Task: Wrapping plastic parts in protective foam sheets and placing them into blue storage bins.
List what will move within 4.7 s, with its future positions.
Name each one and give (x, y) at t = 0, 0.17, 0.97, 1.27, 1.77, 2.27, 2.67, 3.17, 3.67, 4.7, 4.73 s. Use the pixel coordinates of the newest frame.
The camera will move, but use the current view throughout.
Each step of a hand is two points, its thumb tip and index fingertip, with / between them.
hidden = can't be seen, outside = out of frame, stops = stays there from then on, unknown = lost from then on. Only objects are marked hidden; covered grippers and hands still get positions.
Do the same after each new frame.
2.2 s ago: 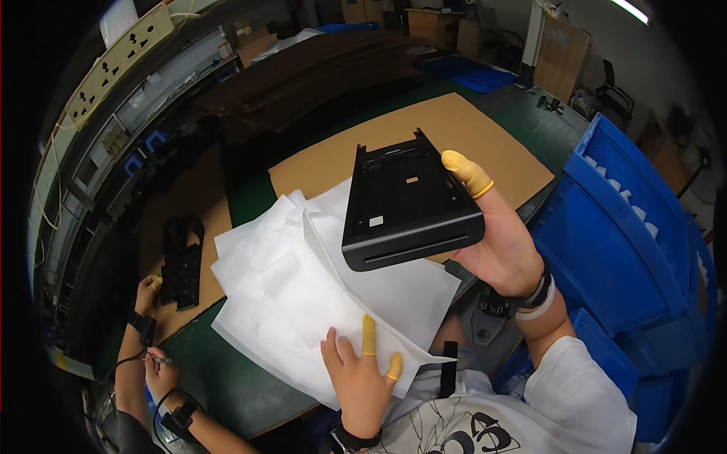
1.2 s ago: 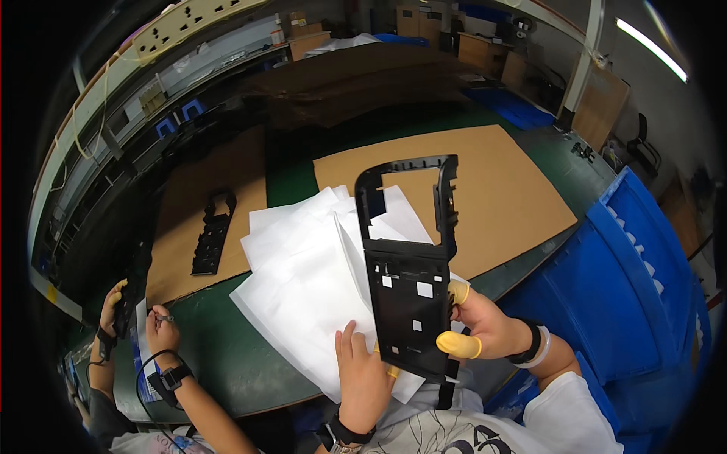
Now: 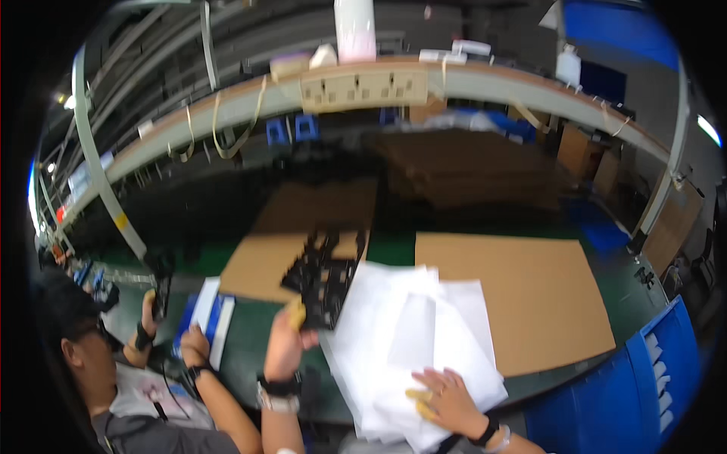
black plastic housing: (332, 284) (338, 267) (334, 274) stops
stack of white foam sheets: (411, 346) (411, 346) (411, 346) (409, 348) (410, 352) (409, 368) (404, 375) (404, 362) (399, 364) (389, 355) (389, 356)
left hand: (305, 309)/(317, 303) (310, 283)/(321, 280) (340, 351)/(321, 327) (387, 394)/(356, 353) (380, 385)/(362, 359) (372, 392)/(365, 372) (377, 397)/(370, 379) (378, 391)/(368, 378) (376, 389)/(364, 375) (354, 390)/(353, 371) (352, 395)/(352, 376)
right hand: (422, 407)/(415, 393) (422, 403)/(414, 390) (427, 408)/(415, 397) (426, 409)/(406, 398) (416, 405)/(409, 385) (483, 374)/(495, 351) (404, 427)/(422, 384) (384, 431)/(370, 401) (472, 376)/(471, 368) (437, 386)/(466, 341) (440, 388)/(469, 344)

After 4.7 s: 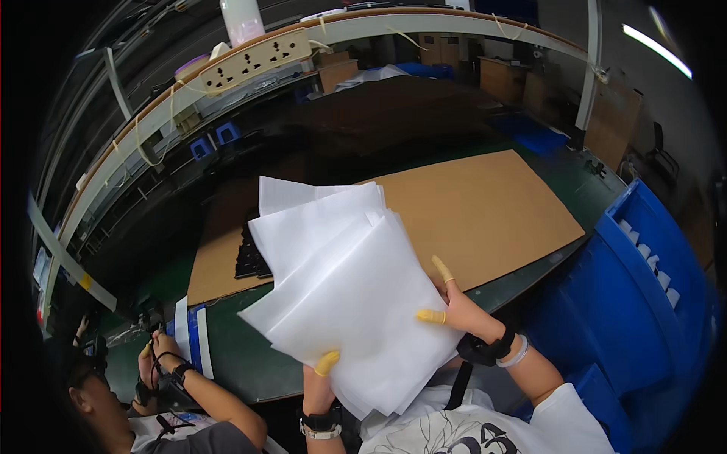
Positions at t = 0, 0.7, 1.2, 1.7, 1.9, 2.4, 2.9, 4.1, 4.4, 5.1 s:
stack of white foam sheets: (346, 293) (567, 345) (569, 440) (590, 440) (590, 440) hidden hidden hidden hidden hidden
brown cardboard sheet: (469, 221) (469, 221) (469, 221) (469, 221) (469, 221) (443, 232) (443, 245) (421, 170) hidden hidden
left hand: (336, 353)/(329, 335) (415, 332)/(410, 300) (424, 352)/(410, 309) (424, 351)/(415, 318) (444, 360)/(431, 320) (377, 372)/(343, 343) (374, 343)/(361, 333) (366, 265)/(355, 268) (463, 318)/(434, 326) (501, 335)/(469, 347)
right hand: (417, 316)/(430, 266) (571, 376)/(572, 368) (564, 428)/(586, 431) (505, 259)/(519, 239) (465, 262)/(471, 237) (476, 281)/(475, 257) (476, 292)/(478, 269) (450, 147)/(442, 151) (402, 141)/(399, 137) (400, 125)/(397, 131)

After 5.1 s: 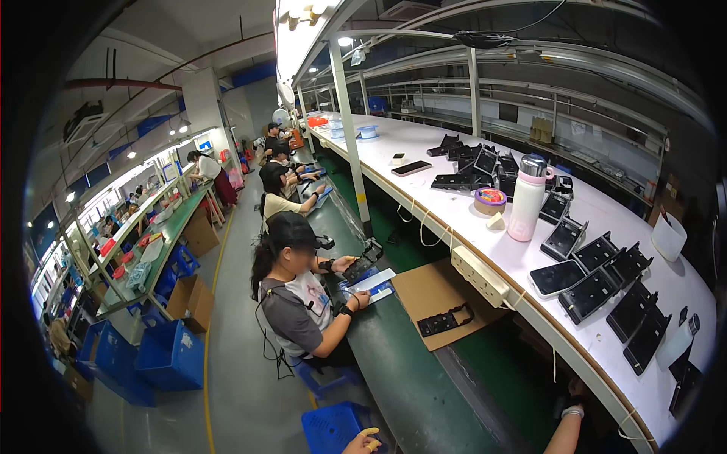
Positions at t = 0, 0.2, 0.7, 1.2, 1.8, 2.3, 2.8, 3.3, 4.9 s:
left hand: (377, 443)/(376, 430) (374, 445)/(373, 432) (374, 452)/(379, 447) (376, 445)/(377, 437) (321, 418)/(319, 405) (123, 423)/(120, 428) (150, 439)/(144, 440) outside outside
right hand: (586, 372)/(579, 372) (584, 374)/(576, 377) (489, 424)/(490, 433) outside (442, 451)/(453, 445) (426, 441)/(439, 436) outside outside outside

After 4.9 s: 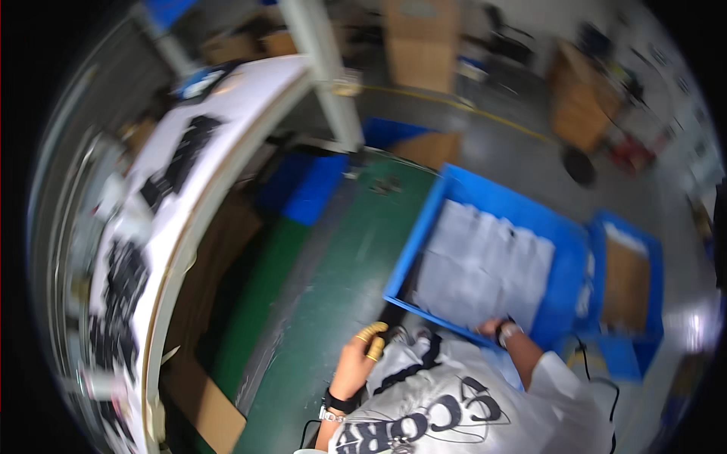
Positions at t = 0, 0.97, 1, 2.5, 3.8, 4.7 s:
left hand: (383, 341)/(383, 328) (447, 285)/(439, 279) (438, 281)/(432, 276) (422, 270)/(422, 277) (414, 280)/(405, 267) (412, 279)/(403, 264)
right hand: (476, 330)/(479, 334) (487, 336)/(486, 343) (482, 333)/(482, 339) (474, 329)/(474, 336) (514, 332)/(517, 336) (519, 320)/(525, 321)

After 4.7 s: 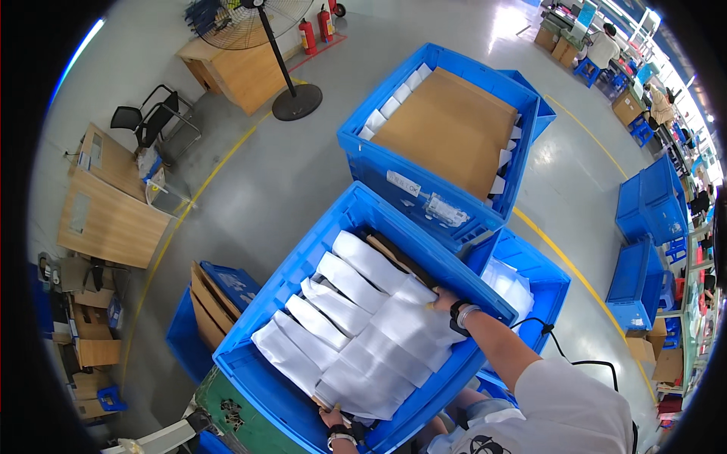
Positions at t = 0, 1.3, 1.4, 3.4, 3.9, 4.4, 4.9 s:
cardboard tray of foam-wrapped parts: (359, 331) (340, 354) (338, 356) outside outside stops
left hand: (340, 405)/(322, 405) (331, 416)/(313, 415) (330, 416)/(312, 415) outside outside (335, 418)/(324, 406) (344, 391)/(329, 390)
right hand: (426, 306)/(430, 291) (424, 309)/(429, 292) (424, 309)/(428, 291) outside/(315, 453) (328, 399)/(326, 396) (448, 356)/(449, 354) (461, 365)/(460, 363)

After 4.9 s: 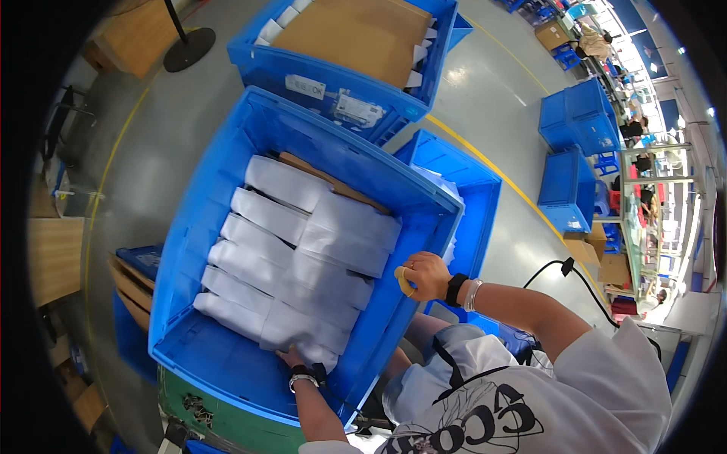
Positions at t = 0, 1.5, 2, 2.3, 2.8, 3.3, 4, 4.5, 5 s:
cardboard tray of foam-wrapped parts: (295, 261) (295, 261) (295, 261) (274, 275) (274, 271) (281, 267) (283, 276) (273, 292) (273, 301)
left hand: (291, 344)/(276, 349) (299, 261)/(296, 261) (284, 364)/(275, 372) (297, 363)/(287, 372) (293, 354)/(294, 354) (297, 344)/(294, 352) (297, 339)/(293, 344) (293, 369)/(290, 366) (286, 385)/(282, 376)
right hand: (404, 281)/(401, 278) (380, 292)/(382, 288) (327, 221)/(334, 212) (336, 227)/(348, 209) (343, 221)/(353, 201) (357, 207)/(360, 184) (359, 210)/(359, 189) (359, 206)/(352, 185) (365, 199)/(361, 173)

